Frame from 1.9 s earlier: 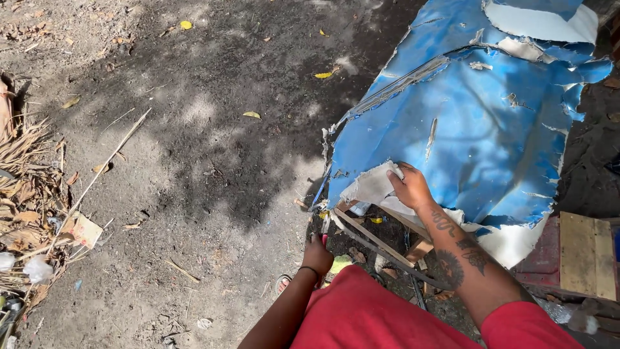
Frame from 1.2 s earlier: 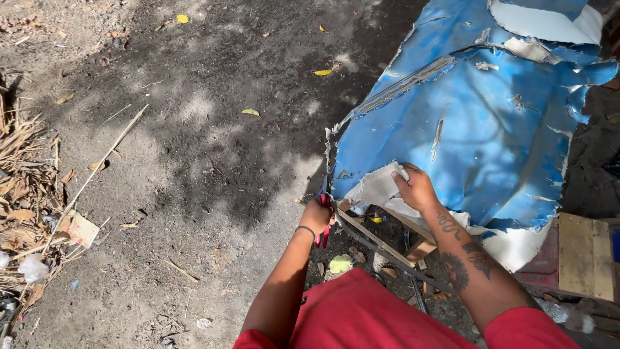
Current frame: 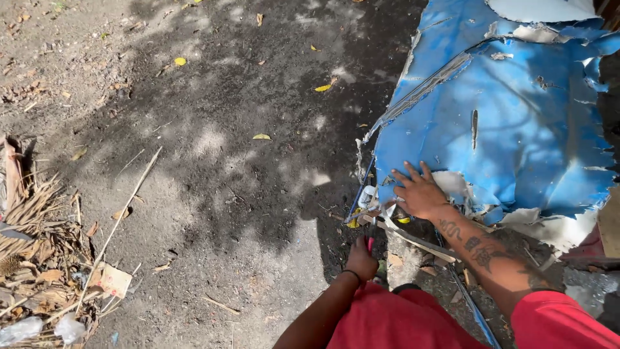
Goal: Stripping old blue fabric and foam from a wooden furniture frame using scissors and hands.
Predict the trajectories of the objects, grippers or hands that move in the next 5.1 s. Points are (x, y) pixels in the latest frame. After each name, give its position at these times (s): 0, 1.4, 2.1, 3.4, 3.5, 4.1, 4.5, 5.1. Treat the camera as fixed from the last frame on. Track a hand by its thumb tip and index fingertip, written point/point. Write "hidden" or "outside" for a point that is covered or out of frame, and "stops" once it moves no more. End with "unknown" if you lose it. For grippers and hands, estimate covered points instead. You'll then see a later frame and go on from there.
red-handled scissors: (370, 243) (349, 230) (369, 229) (361, 219) (363, 221) (361, 234) (379, 233) (383, 243)
left hand: (372, 255)/(366, 239) (361, 239)/(361, 229) (377, 234)/(366, 223) (372, 226)/(363, 217) (373, 225)/(365, 219) (367, 240)/(367, 230) (378, 241)/(376, 233) (390, 258)/(384, 246)
right hand: (398, 197)/(399, 186) (398, 206)/(394, 185) (398, 184)/(401, 182) (390, 193)/(391, 192) (390, 193)/(391, 191) (394, 183)/(397, 185) stops

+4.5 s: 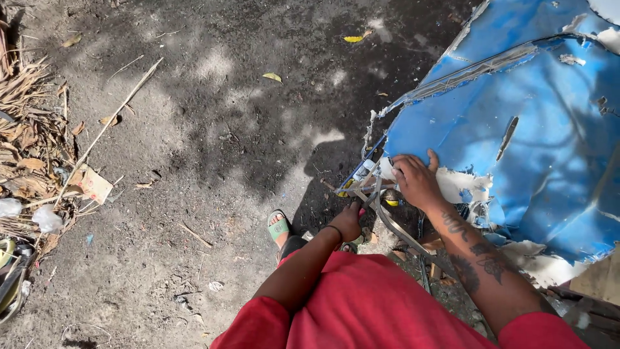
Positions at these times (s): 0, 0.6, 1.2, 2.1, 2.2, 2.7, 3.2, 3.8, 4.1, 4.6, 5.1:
red-handled scissors: (362, 211) (363, 223) (377, 244) (362, 206) (362, 205) (355, 197) (361, 199) (359, 190) stops
torn blue fabric cover: (533, 119) (533, 117) (530, 120) (533, 116) (530, 114) (524, 110) (527, 114) (525, 116) (526, 114) (522, 110) (520, 112)
left hand: (359, 219)/(360, 211) (366, 239)/(364, 225) (383, 249)/(382, 238) (362, 217)/(364, 212) (363, 218)/(365, 216) (354, 205)/(356, 202) (363, 203)/(362, 204) (360, 189)/(355, 189) (361, 188)/(358, 184) (361, 190)/(360, 190) (364, 195)/(361, 192)

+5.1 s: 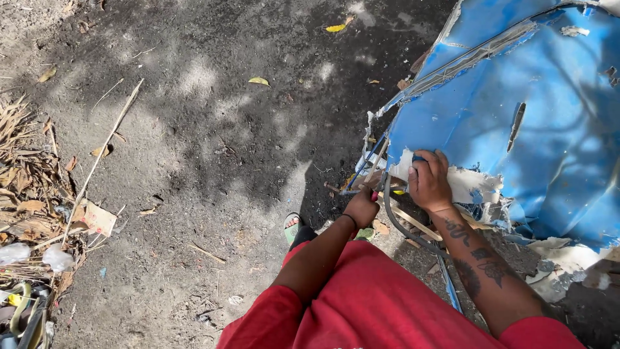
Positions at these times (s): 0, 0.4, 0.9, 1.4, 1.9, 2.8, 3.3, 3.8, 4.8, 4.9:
red-handled scissors: (374, 197) (359, 203) (378, 195) (377, 209) (373, 192) (362, 200) (373, 190) (372, 187) (374, 192) (375, 207)
left hand: (378, 207)/(374, 203) (366, 206)/(364, 204) (382, 198)/(375, 199) (380, 216)/(387, 209) (375, 197)/(372, 195) (368, 204)/(367, 198) (376, 196)/(370, 191) (369, 194)/(369, 188) (381, 201)/(381, 201) (377, 211)/(383, 210)
right hand: (411, 169)/(414, 169) (413, 169)/(415, 169) (413, 169)/(416, 168) (414, 167)/(418, 167) (423, 165)/(426, 168) stops

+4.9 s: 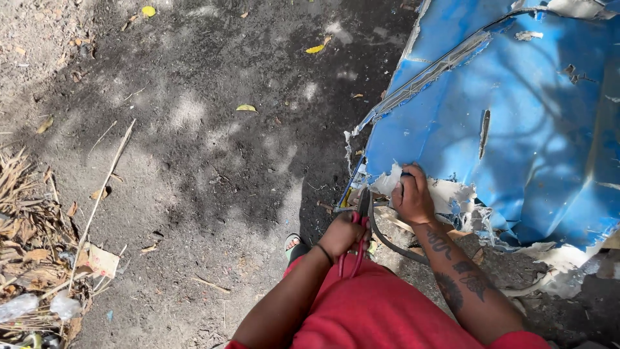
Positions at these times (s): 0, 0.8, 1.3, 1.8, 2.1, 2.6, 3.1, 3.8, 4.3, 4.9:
red-handled scissors: (358, 226) (350, 215) (336, 207) (339, 203) (346, 206) (351, 206) (357, 198) (359, 211) (354, 195) (360, 194)
left hand: (360, 230)/(367, 227) (353, 230)/(352, 212) (351, 212)/(340, 195) (358, 209)/(341, 194) (365, 207)/(345, 196) (366, 205)/(340, 198) (362, 203)/(355, 207) (358, 223)/(359, 221) (353, 202)/(352, 193) (362, 197)/(356, 198)
right hand: (398, 180)/(400, 179) (393, 186)/(387, 174) (379, 194)/(378, 180) (379, 183)/(382, 184) (379, 186)/(382, 183) (381, 188)/(382, 183) (383, 189)/(384, 185) (399, 179)/(402, 176) stops

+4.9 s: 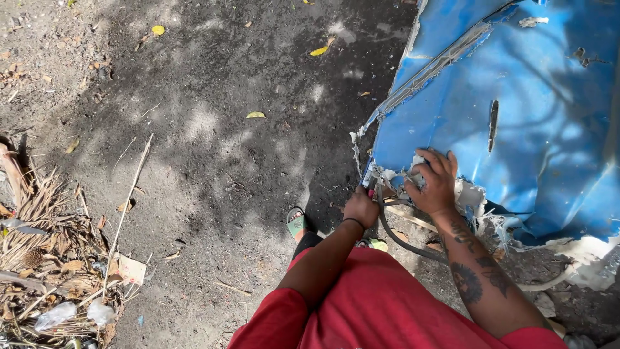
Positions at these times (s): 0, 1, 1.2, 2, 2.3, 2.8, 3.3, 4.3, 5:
red-handled scissors: (370, 193) (372, 203) (372, 208) (365, 186) (364, 186) (357, 186) (362, 171) (354, 175) (360, 171)
left hand: (372, 196)/(367, 197) (380, 212)/(381, 206) (367, 217)/(367, 212) (369, 192)/(368, 186) (371, 193)/(374, 189) (363, 197)/(363, 188) (370, 177)/(363, 172) (358, 178)/(357, 170) (362, 175)/(359, 172)
right hand: (406, 176)/(414, 175) (416, 170)/(418, 171) (425, 168)/(426, 169) stops

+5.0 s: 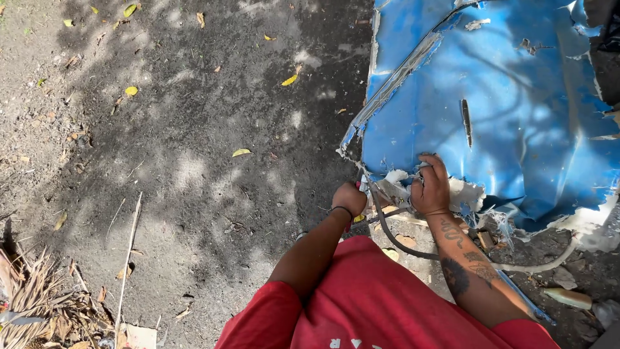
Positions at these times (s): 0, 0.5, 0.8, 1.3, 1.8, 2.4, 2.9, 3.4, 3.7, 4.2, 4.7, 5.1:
red-handled scissors: (357, 189) (283, 193) (309, 212) (306, 201) (326, 196) (349, 190) (346, 188) (361, 189) (340, 194) (340, 198) (342, 192) (355, 187)
torn blue fabric cover: (482, 97) (484, 97) (481, 95) (468, 81) (476, 89) (488, 82) (490, 83) stops
left hand: (360, 193)/(357, 190) (289, 189)/(289, 185) (319, 211)/(318, 210) (314, 208)/(317, 204) (334, 207)/(337, 203) (351, 205)/(348, 194) (353, 195)/(340, 186) (356, 203)/(346, 195) (345, 207)/(347, 201) (337, 212)/(336, 198) (350, 197)/(341, 190) (351, 196)/(344, 191)
right hand: (420, 175)/(420, 173) (427, 170)/(427, 170) (424, 172)/(416, 154) (382, 184)/(371, 149) (386, 182)/(373, 150) (385, 152)/(382, 145) stops

